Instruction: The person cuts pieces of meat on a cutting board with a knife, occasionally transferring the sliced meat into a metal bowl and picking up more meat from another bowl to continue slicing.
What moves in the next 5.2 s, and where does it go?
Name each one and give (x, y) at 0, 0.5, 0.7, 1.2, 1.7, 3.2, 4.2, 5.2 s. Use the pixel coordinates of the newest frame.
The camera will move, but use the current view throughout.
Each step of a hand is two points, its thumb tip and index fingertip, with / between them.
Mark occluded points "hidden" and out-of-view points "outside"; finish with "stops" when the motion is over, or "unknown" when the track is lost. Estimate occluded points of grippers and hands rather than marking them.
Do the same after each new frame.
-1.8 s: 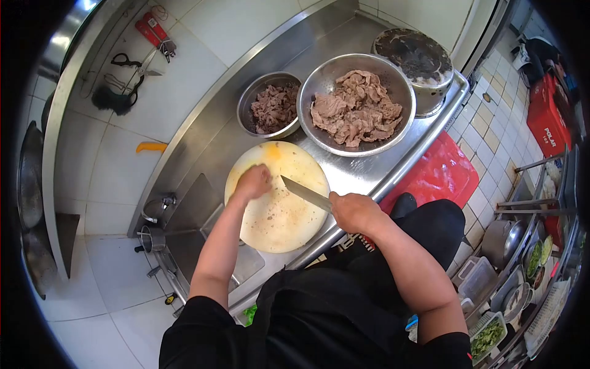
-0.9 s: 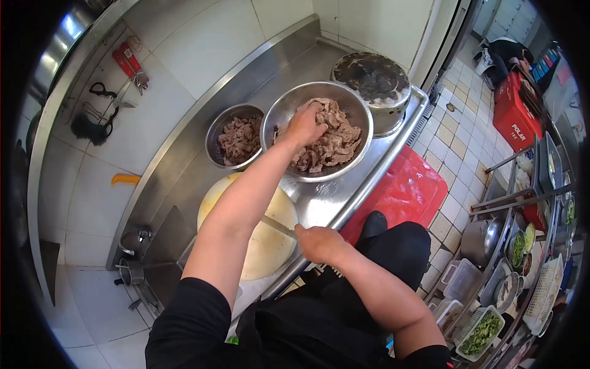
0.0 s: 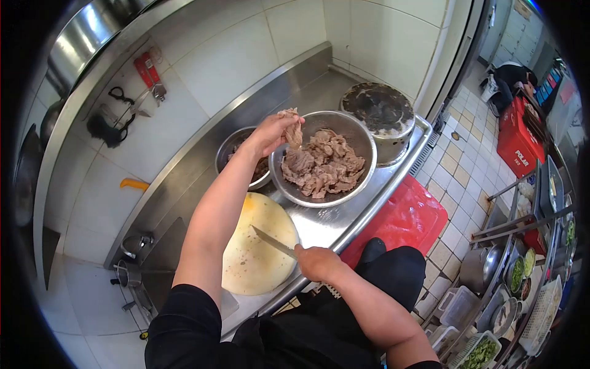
large kitchen knife: (279, 245) (279, 244) (276, 246) (248, 278) (260, 283) (251, 286) (246, 278) (275, 241)
narrow strip of cooked meat: (293, 129) (253, 257) (255, 282) (257, 283) (261, 282) (255, 279) (242, 279) (239, 233)
left hand: (298, 116)/(303, 121) (248, 262)/(249, 256) (240, 287)/(247, 283) (256, 288)/(253, 282) (258, 288)/(254, 281) (247, 288)/(244, 282) (243, 290)/(238, 279) (241, 231)/(242, 239)
right hand: (307, 262)/(304, 254) (300, 257)/(305, 251) (295, 260)/(300, 254) (272, 295)/(275, 291) (290, 304)/(288, 298) (277, 305)/(277, 298) (268, 294)/(273, 288) (301, 255)/(302, 249)

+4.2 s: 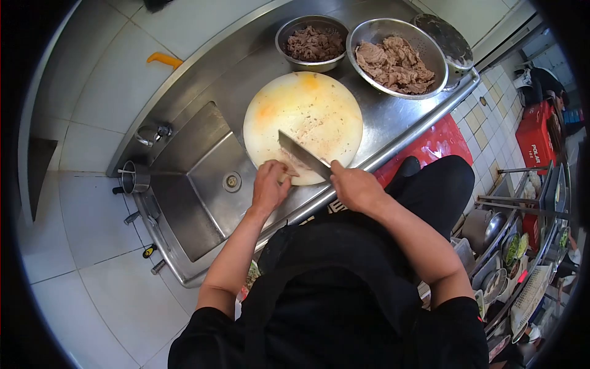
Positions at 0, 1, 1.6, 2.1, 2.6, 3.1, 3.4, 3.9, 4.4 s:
large kitchen knife: (310, 159) (347, 122) (353, 120) (360, 123) (355, 118) (348, 120) (345, 121) stops
narrow strip of cooked meat: (292, 166) (298, 112) (333, 21) hidden hidden hidden hidden hidden hidden
thick chunk of cooked meat: hidden hidden hidden (408, 63) (407, 51) (342, 70) (303, 152) stops
left hand: (290, 181)/(287, 166) (302, 110)/(299, 119) (344, 16)/(334, 13) (408, 71)/(418, 66) (405, 47)/(402, 45) (328, 63)/(329, 63) (292, 152)/(292, 149) (292, 164)/(291, 148) (296, 161)/(293, 147)
right hand: (336, 179)/(339, 174) (374, 141)/(371, 137) (382, 140)/(375, 136) (385, 142)/(375, 134) (384, 141)/(375, 133) (377, 140)/(371, 135) (370, 140)/(368, 134) (364, 142)/(368, 140) (363, 144)/(368, 142)

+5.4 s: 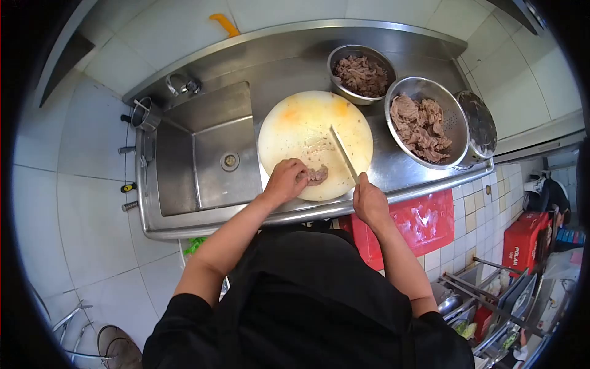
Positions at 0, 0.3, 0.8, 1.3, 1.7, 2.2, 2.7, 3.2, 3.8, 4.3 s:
large kitchen knife: (347, 159) (327, 174) (332, 185) (326, 181) (317, 170) (327, 190) (313, 165) (318, 185) (321, 196) (315, 186)
left hand: (307, 180)/(307, 172) (315, 181)/(316, 173) (317, 180)/(317, 174) (315, 180)/(314, 174) (313, 181)/(312, 175) (308, 181)/(308, 174) (307, 182)/(306, 176) (306, 185)/(306, 179) (301, 186)/(301, 180) (298, 186)/(297, 182)
right hand: (358, 189)/(364, 184) (352, 202)/(353, 198) (356, 213)/(356, 207) (352, 212)/(351, 206) (339, 200)/(339, 193) (352, 223)/(351, 215) (335, 195)/(336, 188) (342, 216)/(340, 208) (345, 222)/(348, 218) (340, 212)/(341, 207)

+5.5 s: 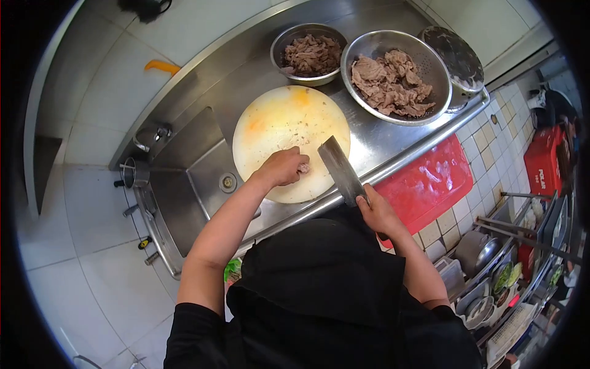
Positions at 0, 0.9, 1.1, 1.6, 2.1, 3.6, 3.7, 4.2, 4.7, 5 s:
large kitchen knife: (345, 175) (342, 172) (343, 171) (352, 180) (353, 182) (305, 192) (308, 195) (297, 175) (306, 197) (287, 183)
thick chunk of cooked meat: (302, 166) (289, 76) (314, 43) hidden hidden hidden hidden hidden hidden hidden
flat piece of cooked meat: (366, 71) (366, 71) (366, 71) (367, 70) (370, 63) (290, 192) (290, 192) (289, 193) (288, 199) (285, 196)
left hand: (292, 175)/(307, 165) (294, 89)/(293, 74) (317, 54)/(312, 28) (368, 87)/(370, 85) (353, 47)/(357, 46) (289, 193)/(284, 183) (290, 193)/(286, 185) (287, 195)/(284, 187) (285, 198)/(284, 189) (289, 202)/(286, 189)
right hand: (361, 197)/(363, 189) (363, 192)/(365, 187) (363, 192)/(364, 187) (372, 200)/(372, 195) (374, 200)/(374, 194) (334, 213)/(336, 207) (339, 216)/(341, 209) (324, 194)/(327, 189) (338, 216)/(339, 211) (316, 198)/(317, 193)

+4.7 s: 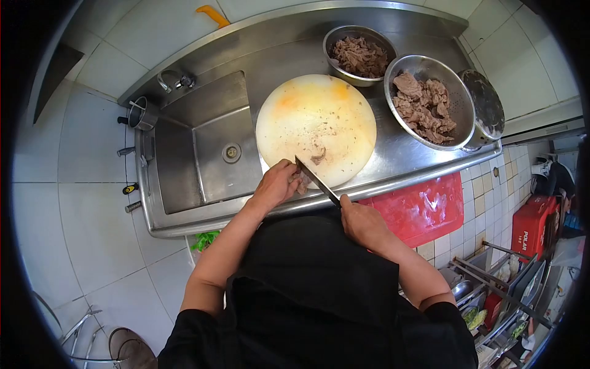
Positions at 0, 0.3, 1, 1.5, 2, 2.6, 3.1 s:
large kitchen knife: (321, 184) (305, 165) (323, 180) (315, 176) (310, 157) (321, 183) (316, 174)
flat piece of cooked meat: (301, 182) (299, 178) (302, 172) (303, 167) (304, 171) stops
right hand: (348, 211)/(349, 207) (330, 188)/(331, 184) (347, 207)/(349, 204) (343, 208)/(343, 202) (335, 181)/(336, 176) (350, 209)/(349, 203) (343, 198)/(346, 193)

